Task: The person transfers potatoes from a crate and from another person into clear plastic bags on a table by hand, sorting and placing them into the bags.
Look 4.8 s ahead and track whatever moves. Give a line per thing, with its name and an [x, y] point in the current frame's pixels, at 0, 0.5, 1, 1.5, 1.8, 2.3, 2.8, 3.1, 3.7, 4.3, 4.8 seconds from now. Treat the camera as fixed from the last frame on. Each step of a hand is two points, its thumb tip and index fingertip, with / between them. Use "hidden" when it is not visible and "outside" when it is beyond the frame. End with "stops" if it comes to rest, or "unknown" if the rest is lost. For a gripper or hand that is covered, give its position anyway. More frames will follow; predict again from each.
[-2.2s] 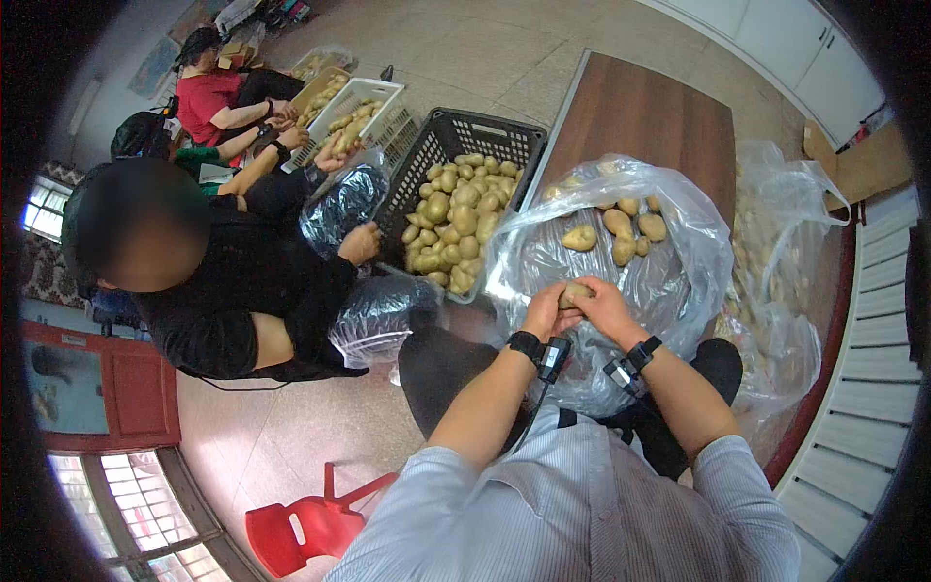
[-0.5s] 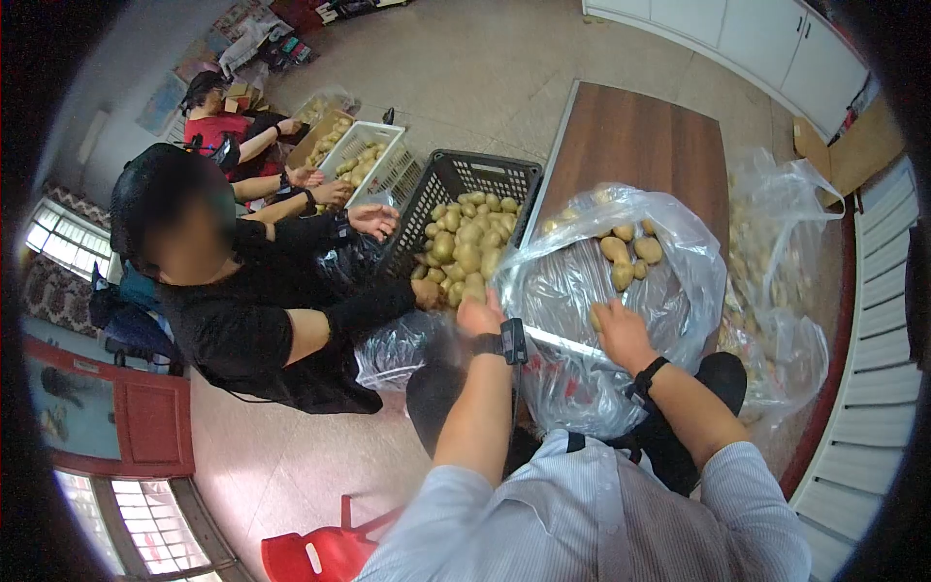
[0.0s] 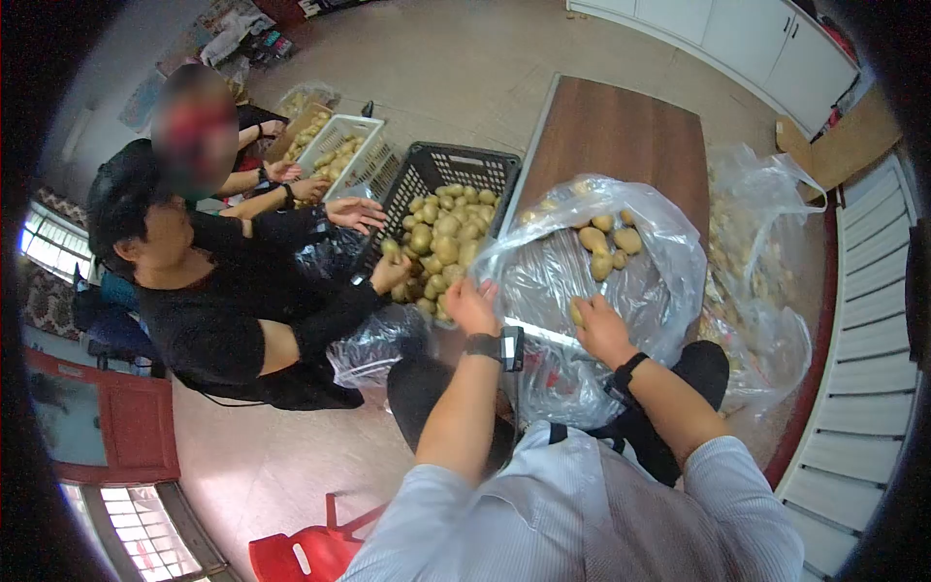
yellow potato: [577, 311] [577, 322] [548, 310] [535, 300] [532, 295] [449, 274] hidden hidden hidden hidden hidden
pair of oblong potatoes: [598, 256] [598, 256] [598, 256] [596, 254] [594, 248] [583, 273] [586, 288] [563, 293] [515, 273] [435, 258] hidden
left hand: [466, 280]/[460, 277] [526, 299]/[528, 301] [536, 298]/[552, 305] [518, 289]/[535, 292] [518, 288]/[528, 285] [443, 274]/[448, 265] [500, 279]/[503, 279] [522, 271]/[520, 271] [502, 259]/[502, 258] [432, 251]/[427, 245] [428, 248]/[428, 248]
right hand: [583, 326]/[578, 303] [574, 331]/[576, 311] [552, 311]/[553, 300] [593, 282]/[597, 254] [595, 280]/[594, 256] [597, 294]/[597, 287] [594, 311]/[600, 285] [573, 311]/[578, 280] [538, 297]/[543, 266] [613, 272]/[618, 246] [620, 259]/[620, 241]

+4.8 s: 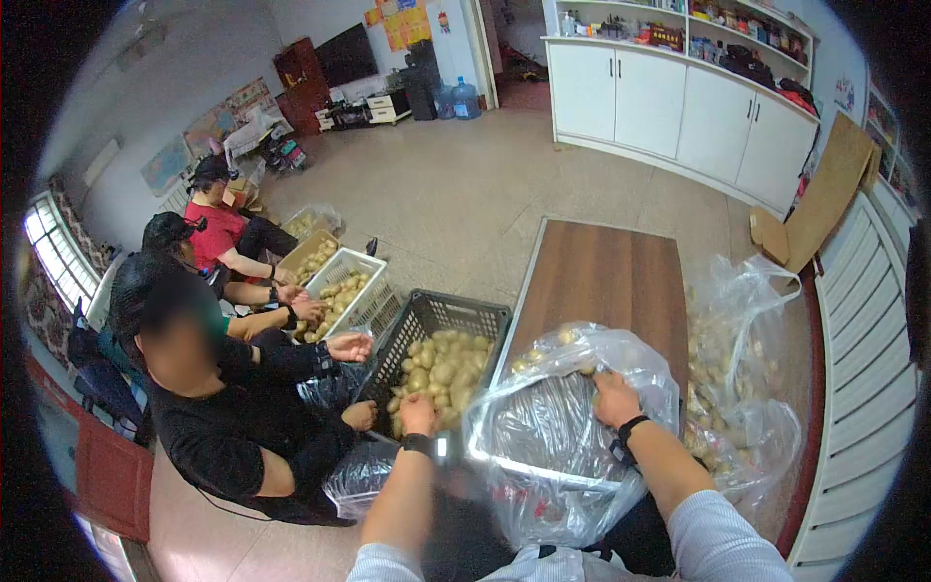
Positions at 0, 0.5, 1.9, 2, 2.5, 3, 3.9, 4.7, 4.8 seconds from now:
round potato: [601, 378] [593, 408] [591, 420] [591, 420] [586, 414] hidden hidden hidden hidden
left hand: [426, 393]/[426, 393] [476, 395]/[475, 391] [524, 412]/[524, 416] [517, 405]/[518, 410] [459, 383]/[468, 391] [445, 403]/[434, 409] [423, 414]/[417, 414] [433, 401]/[430, 401] [428, 395]/[428, 392]
right hand: [601, 398]/[601, 382] [583, 437]/[583, 423] [534, 435]/[540, 414] [546, 433]/[552, 412] [583, 437]/[577, 416] [586, 438]/[577, 421] [584, 445]/[579, 431] [583, 450]/[576, 439] [583, 453]/[576, 442]

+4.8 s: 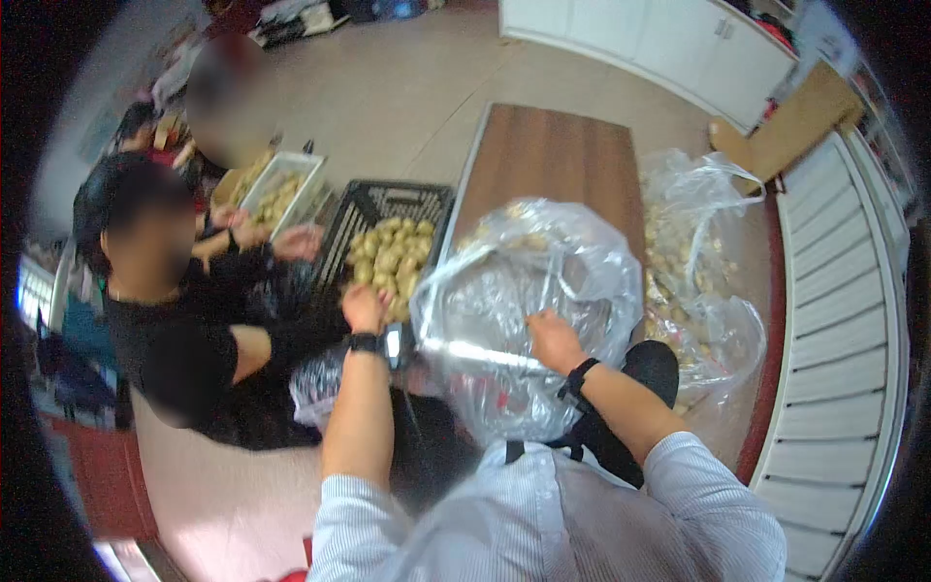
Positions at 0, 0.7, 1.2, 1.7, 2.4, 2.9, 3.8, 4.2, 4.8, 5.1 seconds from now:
round potato: hidden [501, 311] [454, 309] [418, 286] hidden hidden hidden hidden hidden hidden
left hand: [372, 284]/[371, 281] [413, 277]/[415, 277] [450, 275]/[461, 290] [413, 264]/[427, 273] [364, 283]/[369, 288] [440, 294]/[442, 300] [450, 283]/[450, 280] [449, 277]/[449, 268] [458, 269]/[459, 272] [458, 271]/[462, 274]
right hand: [541, 335]/[533, 323] [498, 323]/[500, 302] [459, 286]/[461, 305] [497, 337]/[514, 333] [511, 368]/[530, 369] [510, 385]/[521, 384] [554, 258]/[560, 253] [576, 229]/[577, 219] [562, 265]/[562, 258] [561, 267]/[559, 260]

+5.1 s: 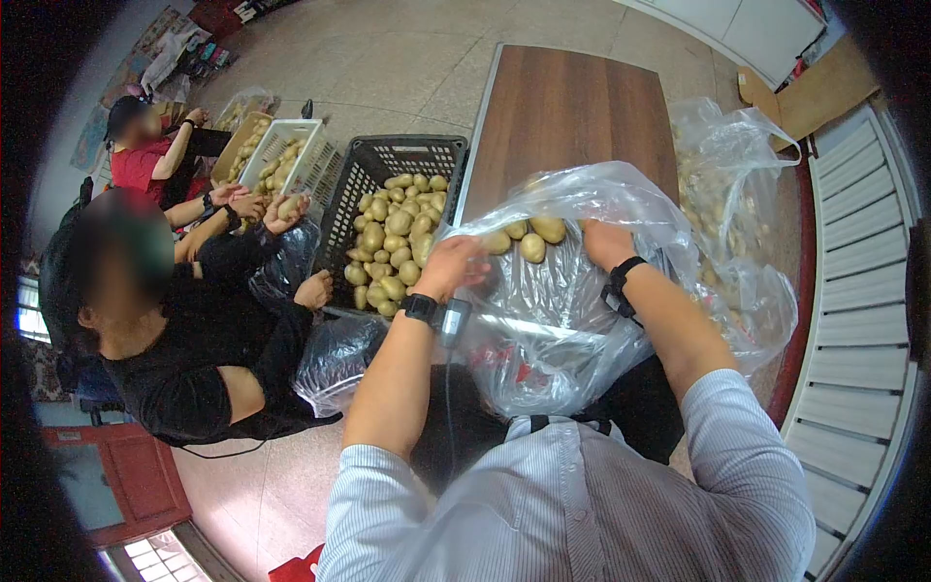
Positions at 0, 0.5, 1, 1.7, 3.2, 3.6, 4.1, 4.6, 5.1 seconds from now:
yellow potato: [587, 229] [584, 233] [543, 266] [487, 260] hidden hidden hidden hidden hidden
yellow potato: [610, 222] [610, 222] [610, 222] [610, 222] [600, 234] [594, 241] [576, 259] [540, 272] [497, 283]
left hand: [476, 240]/[481, 242] [477, 240]/[482, 240] [480, 251]/[485, 255] [480, 246]/[489, 249] [382, 259]/[386, 259] [390, 266]/[385, 269] [392, 272]/[382, 272] [415, 248]/[415, 248] [440, 251]/[442, 251]
right hand: [591, 231]/[589, 223] [587, 242]/[586, 235] [537, 277]/[538, 262] [521, 264]/[524, 259] [600, 248]/[604, 237] [594, 261]/[599, 235] [567, 265]/[574, 248] [533, 282]/[536, 268] [496, 274]/[499, 286]

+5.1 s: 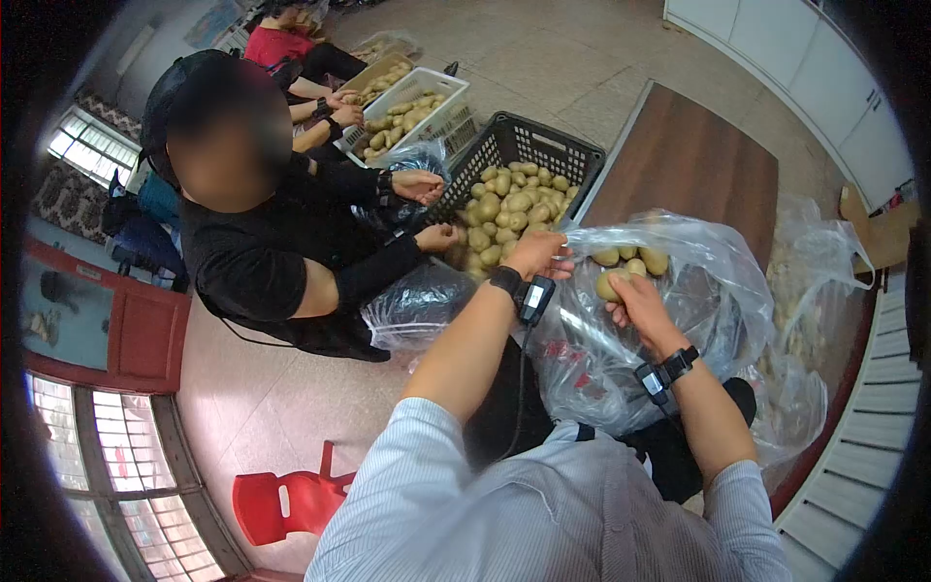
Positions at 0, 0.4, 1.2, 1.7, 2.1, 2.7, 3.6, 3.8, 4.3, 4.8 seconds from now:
yellow potato: [610, 285] [611, 277] [583, 260] [542, 231] [512, 232] hidden hidden hidden hidden hidden
oval yellow potato: [634, 268] [634, 268] [634, 268] [635, 271] [633, 270] [636, 293] [631, 296] [618, 286] [580, 274] [553, 245]
left hand: [565, 238]/[563, 240] [571, 242]/[570, 247] [585, 236]/[586, 255] [525, 216]/[537, 225] [514, 238]/[499, 230] [501, 243]/[482, 244] [552, 236]/[552, 238] [565, 241]/[564, 246] [593, 255]/[591, 267] [562, 228]/[564, 236]
right hand: [614, 276]/[609, 288] [617, 268]/[614, 281] [599, 277]/[597, 288] [633, 291]/[637, 269] [634, 291]/[630, 271] [642, 308]/[637, 290] [620, 306]/[629, 288] [609, 292]/[613, 284] [596, 271]/[590, 275] [651, 268]/[652, 251]

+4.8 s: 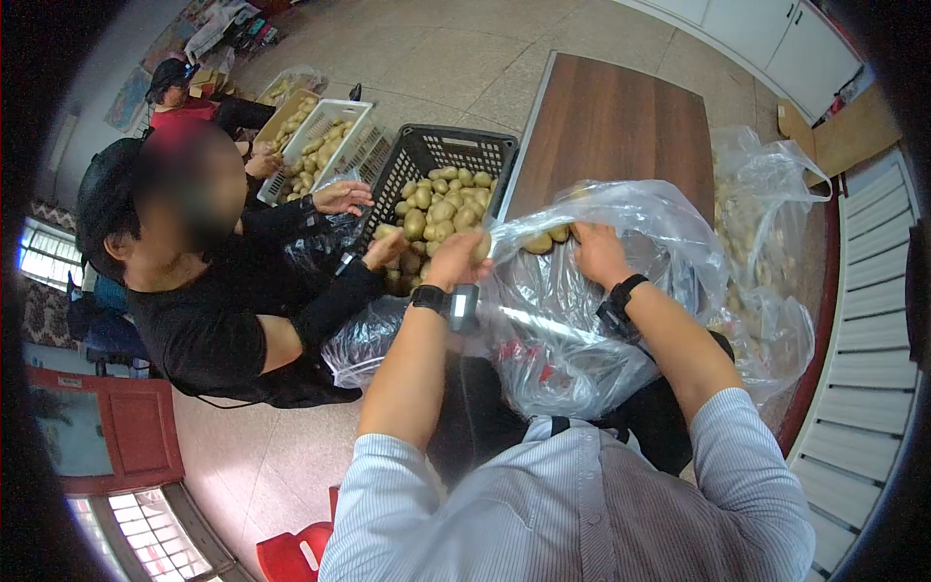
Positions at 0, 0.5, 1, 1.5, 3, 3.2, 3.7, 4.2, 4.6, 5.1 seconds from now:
large oblong potato: [580, 231] [580, 237] [577, 245] [582, 273] [506, 269] [492, 255] [453, 242] [442, 245] [438, 252] hidden
oval yellow potato: [537, 242] [537, 242] [537, 242] [537, 242] [537, 242] [537, 242] [537, 242] [531, 242] [533, 250] [552, 267]
left hand: [479, 231]/[486, 236] [441, 229]/[450, 237] [441, 239]/[448, 244] [431, 257]/[424, 257] [502, 242]/[513, 261] [483, 229]/[499, 245] [431, 226]/[451, 236] [450, 245]/[434, 244] [450, 262]/[427, 252] [441, 269]/[423, 266]
right hand: [584, 244]/[581, 226] [583, 238]/[581, 227] [590, 256]/[579, 235] [593, 290]/[583, 261] [523, 256]/[517, 276] [531, 266]/[527, 282] [550, 264]/[550, 239] [541, 255]/[530, 240] [542, 255]/[536, 245] [560, 283]/[557, 262]

